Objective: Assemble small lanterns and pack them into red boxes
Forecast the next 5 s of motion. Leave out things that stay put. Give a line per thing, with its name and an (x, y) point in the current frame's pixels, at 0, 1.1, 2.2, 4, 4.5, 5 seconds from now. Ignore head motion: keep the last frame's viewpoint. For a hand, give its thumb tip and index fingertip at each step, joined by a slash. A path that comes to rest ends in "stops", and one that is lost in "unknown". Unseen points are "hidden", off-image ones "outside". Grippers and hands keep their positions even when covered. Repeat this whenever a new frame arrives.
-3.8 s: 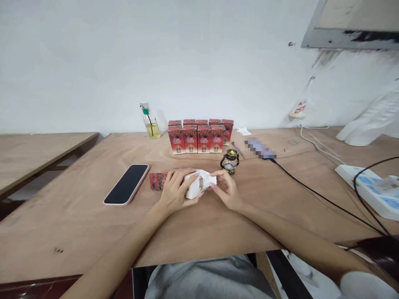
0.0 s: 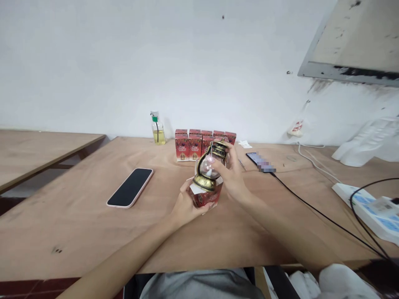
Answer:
red lantern box: (206, 191) (208, 188) (207, 191) hidden (230, 153) (230, 153)
bronze mini lantern: (210, 165) (211, 182) hidden hidden hidden hidden
red lantern box: (182, 148) (182, 148) (182, 148) (174, 152) (170, 151) (200, 177)
left hand: (209, 201)/(197, 179) (208, 204)/(205, 179) (209, 203)/(200, 171) (158, 136)/(168, 136) (178, 156)/(170, 153) (192, 187)/(193, 168)
right hand: (209, 158)/(217, 144) (220, 172)/(223, 153) (215, 187)/(209, 185) unknown

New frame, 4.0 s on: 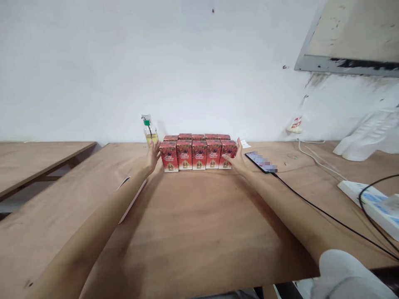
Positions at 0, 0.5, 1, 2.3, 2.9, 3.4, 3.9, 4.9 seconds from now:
red lantern box: (169, 157) (164, 157) (197, 186) (199, 187) (191, 185) (191, 184) (190, 182) (193, 185)
left hand: (151, 141)/(162, 141) (173, 161)/(165, 159) (189, 196)/(189, 175) (191, 197)/(192, 176) (187, 194)/(186, 174) (188, 192)/(184, 173) (189, 192)/(183, 172) (192, 194)/(188, 174)

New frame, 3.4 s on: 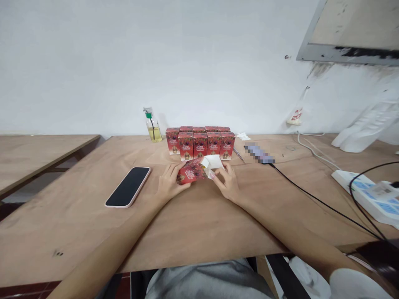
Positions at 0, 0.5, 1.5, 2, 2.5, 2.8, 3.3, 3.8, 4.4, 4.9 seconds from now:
red lantern box: (192, 172) (191, 170) (194, 172) (197, 174) (198, 174) (198, 174) (202, 173) (195, 168) (180, 158) (175, 159)
gold mini lantern: hidden hidden hidden hidden hidden hidden hidden (216, 170) (217, 160) (218, 168)
left hand: (190, 180)/(186, 163) (190, 180)/(184, 161) (193, 182)/(189, 163) (192, 184)/(192, 165) (193, 183)/(194, 167) (193, 184)/(193, 167) (195, 185)/(201, 174) (190, 178)/(191, 162) (177, 167)/(169, 154) (172, 162)/(173, 163)
right hand: (213, 175)/(213, 177) (216, 172)/(211, 169) (215, 174)/(211, 175) (210, 179)/(210, 172) (211, 179)/(209, 174) (213, 177)/(210, 173) (218, 177)/(209, 168) (225, 166)/(220, 169) (237, 162)/(230, 162) (227, 153)/(224, 155)

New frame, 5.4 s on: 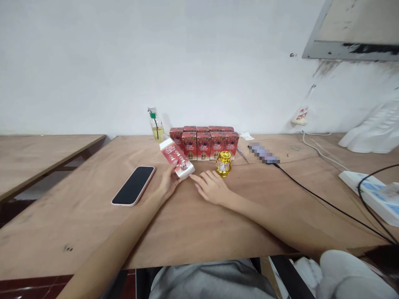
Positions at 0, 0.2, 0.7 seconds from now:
right hand: (198, 184)/(192, 175) (197, 183)/(192, 176) (195, 191)/(194, 185)

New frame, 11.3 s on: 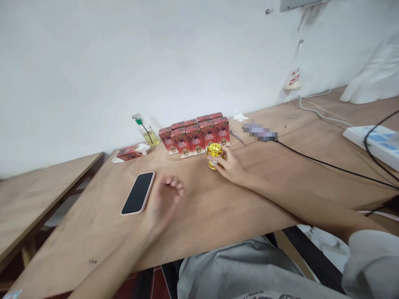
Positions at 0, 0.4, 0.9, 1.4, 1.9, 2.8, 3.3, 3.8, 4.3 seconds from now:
gold mini lantern: (215, 156) (208, 166) (211, 162) (208, 161) (204, 164) (198, 169) (201, 170) (200, 170) (193, 166)
left hand: (169, 172)/(173, 180) (193, 171)/(190, 178) (198, 167)/(199, 169) (192, 164)/(195, 169) (201, 170)/(191, 173) (188, 165)/(193, 175) (193, 166)/(196, 179) (191, 166)/(194, 183) (185, 162)/(188, 170)
right hand: (215, 164)/(209, 160) (210, 177)/(203, 171) (211, 171)/(209, 162) (212, 166)/(210, 165) (211, 165)/(214, 171) (215, 157)/(218, 165) (211, 164)/(216, 169) (216, 158)/(218, 165) (220, 151)/(221, 159)

